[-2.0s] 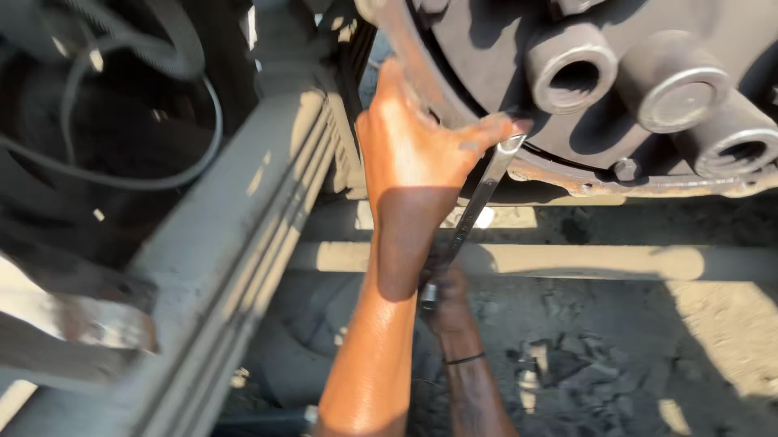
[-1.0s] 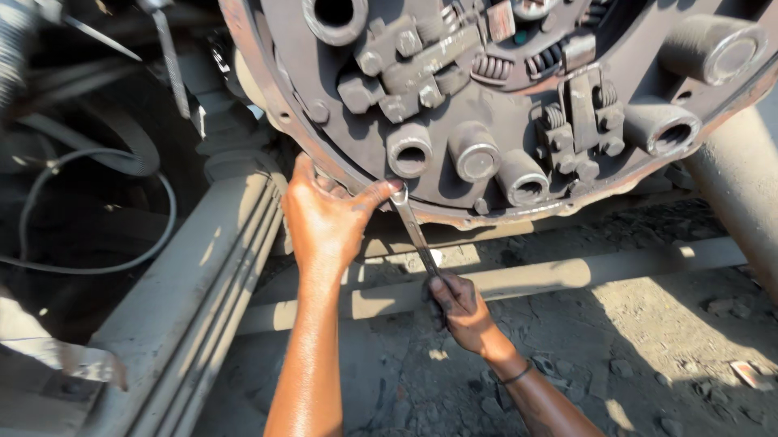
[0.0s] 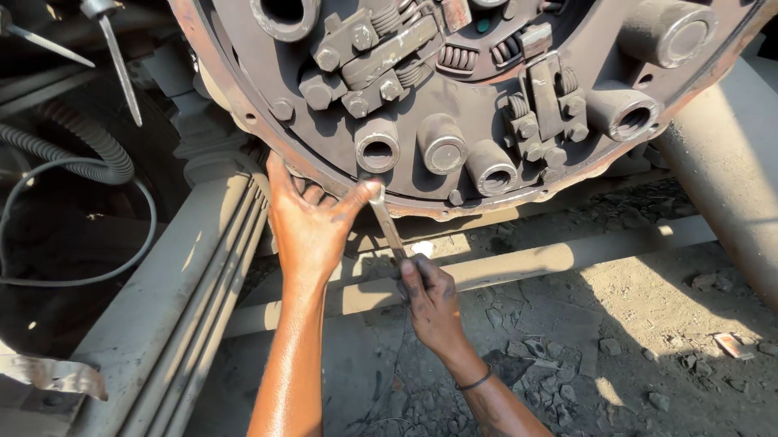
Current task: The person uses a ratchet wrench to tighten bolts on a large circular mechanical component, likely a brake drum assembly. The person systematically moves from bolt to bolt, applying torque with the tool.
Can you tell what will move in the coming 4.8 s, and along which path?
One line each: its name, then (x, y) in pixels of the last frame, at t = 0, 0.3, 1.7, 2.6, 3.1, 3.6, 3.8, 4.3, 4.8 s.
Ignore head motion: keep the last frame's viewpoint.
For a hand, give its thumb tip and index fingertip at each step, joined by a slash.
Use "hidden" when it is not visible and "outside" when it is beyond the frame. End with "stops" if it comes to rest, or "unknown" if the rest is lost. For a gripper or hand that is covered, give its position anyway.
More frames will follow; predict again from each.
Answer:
steel double-ended ring wrench: (402, 257) (482, 270) (636, 197) (482, 246) (500, 257) (514, 243) (507, 253) (472, 226) (459, 235)
left hand: (377, 191)/(301, 147) (414, 204)/(370, 186) (526, 186)/(519, 169) (526, 183)/(514, 171) (473, 187)/(480, 172) (445, 169)/(444, 154) (428, 159)/(425, 148) (427, 158)/(425, 146) (437, 167)/(427, 150)
right hand: (410, 269)/(409, 289) (489, 275)/(474, 290) (598, 204)/(601, 193) (485, 235)/(477, 215) (500, 252)/(492, 243) (504, 245)/(495, 243) (498, 249)/(501, 238) (462, 203)/(453, 213) (463, 208)/(451, 231)

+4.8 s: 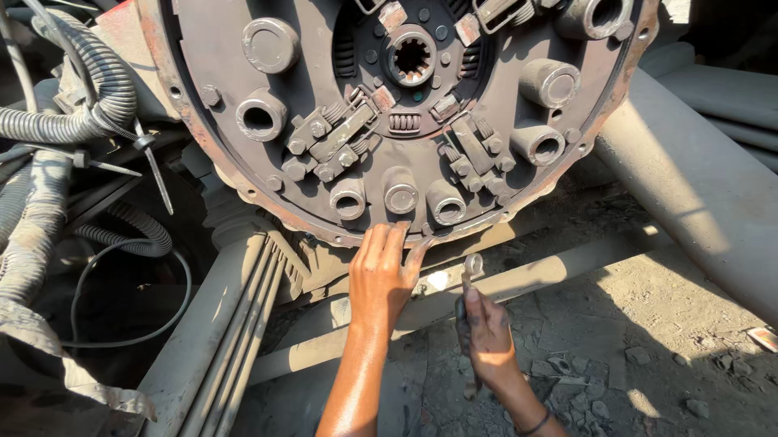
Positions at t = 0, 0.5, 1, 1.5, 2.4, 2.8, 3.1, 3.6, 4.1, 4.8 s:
steel double-ended ring wrench: (470, 322) (461, 326) (480, 276) (479, 263) (485, 248) (402, 278) (406, 279) (436, 265) (447, 260) (383, 271)
left hand: (422, 244)/(405, 225) (419, 242)/(416, 222) (416, 236)/(409, 221) (417, 231)/(409, 220) (418, 223)/(413, 216) (414, 225)/(403, 217) (411, 230)/(401, 214) (404, 220)/(395, 213) (399, 224)/(392, 214) (395, 226)/(385, 214)
right hand: (470, 285)/(460, 315) (459, 302)/(457, 324) (449, 262)/(447, 250) (445, 244)/(444, 242) (457, 243)/(453, 231) (404, 252)/(397, 249) (404, 268)/(399, 263) (419, 242)/(409, 241) (432, 243)/(428, 240) (371, 263)/(365, 251)

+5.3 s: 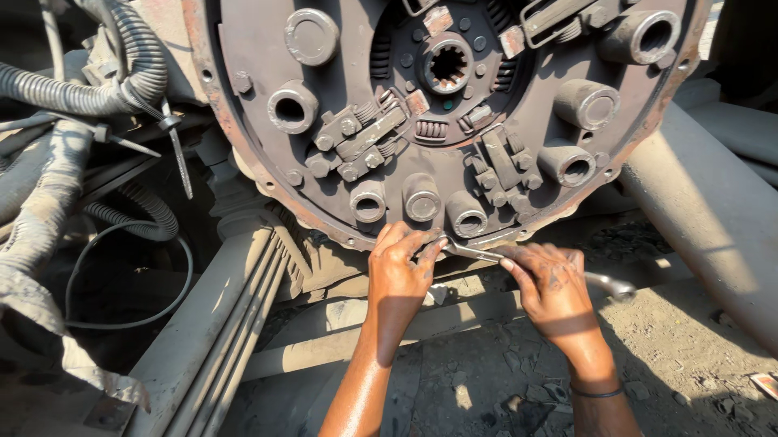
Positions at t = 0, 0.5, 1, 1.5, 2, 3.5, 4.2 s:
steel double-ended ring wrench: (532, 266) (428, 305) (486, 289) (457, 308) (473, 296) (527, 266) (505, 281)
right hand: (509, 267)/(506, 255) (420, 294)/(418, 283) (469, 274)/(461, 271) (447, 292)/(442, 282) (447, 275)/(439, 268) (514, 263)/(512, 253) (488, 276)/(490, 288)

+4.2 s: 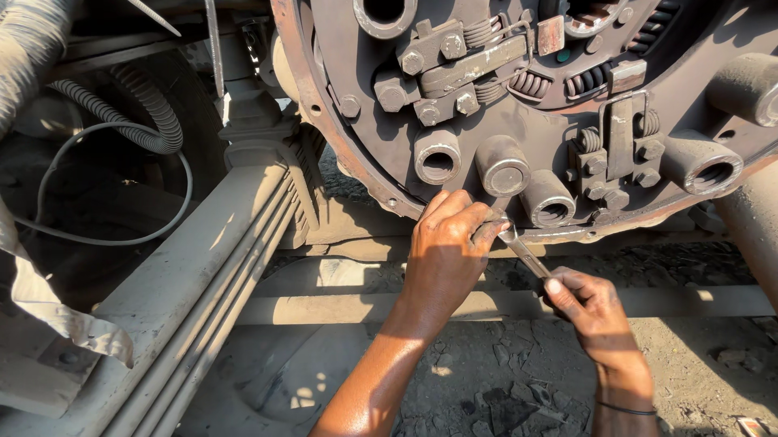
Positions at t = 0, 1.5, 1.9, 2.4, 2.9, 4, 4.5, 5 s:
steel double-ended ring wrench: (556, 289) (482, 303) (500, 314) (565, 301) (470, 317) (573, 297) (555, 329) (519, 336)
left hand: (504, 227)/(489, 219) (505, 232)/(497, 219) (500, 244)/(497, 220) (501, 236)/(500, 222) (495, 244)/(505, 227) (498, 251)/(494, 232) (515, 258)/(515, 239) (525, 258)/(522, 234)
right hand: (539, 279)/(532, 292) (520, 298)/(497, 290) (502, 294)/(490, 330) (539, 308)/(550, 319) (465, 308)/(473, 296) (600, 323)/(607, 317) (549, 339)/(548, 334) (524, 340)/(512, 368)

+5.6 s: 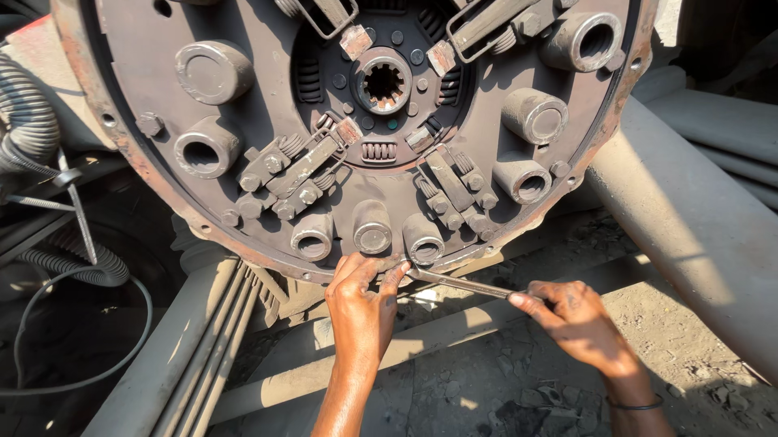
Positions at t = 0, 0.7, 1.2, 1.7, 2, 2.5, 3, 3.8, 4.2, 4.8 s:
steel double-ended ring wrench: (496, 291) (527, 294) (522, 319) (450, 334) (462, 316) (415, 326) (340, 327) (376, 313) (368, 314) (356, 314)
left hand: (404, 270)/(392, 264) (327, 327)/(295, 307) (334, 399)/(299, 375) (338, 390)/(301, 362) (339, 381)/(303, 349) (339, 390)/(309, 360) (335, 375)/(297, 335) (327, 248)/(285, 246) (325, 252)/(291, 244) (324, 249)/(297, 242)
right hand: (513, 301)/(537, 316) (529, 302)/(564, 315) (512, 326)/(535, 340) (451, 349)/(462, 373) (446, 362)/(470, 363) (374, 371)/(391, 386) (322, 334)/(329, 366) (358, 315)/(386, 353) (521, 267)/(489, 269) (423, 294)/(422, 282)

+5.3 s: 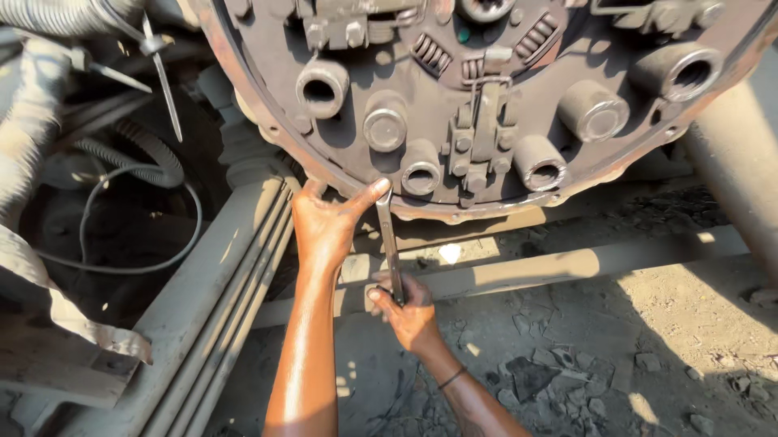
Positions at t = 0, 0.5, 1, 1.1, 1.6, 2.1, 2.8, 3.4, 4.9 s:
steel double-ended ring wrench: (393, 261) (393, 258) (504, 258) (516, 254) (548, 238) (444, 277) (441, 261) (564, 224) (450, 267)
left hand: (383, 183)/(360, 169) (392, 204)/(311, 173) (453, 208)/(331, 189) (460, 207)/(334, 189) (464, 203)/(337, 193) (466, 212)/(340, 185) (465, 203)/(337, 186) (463, 200)/(343, 177) (458, 205)/(336, 181)
right hand: (364, 267)/(364, 257) (395, 272)/(383, 264) (511, 266)/(511, 269) (521, 261)/(525, 265) (553, 240)/(558, 241) (454, 251)/(419, 271) (443, 222)/(413, 248) (530, 220)/(553, 220) (455, 244)/(432, 263)

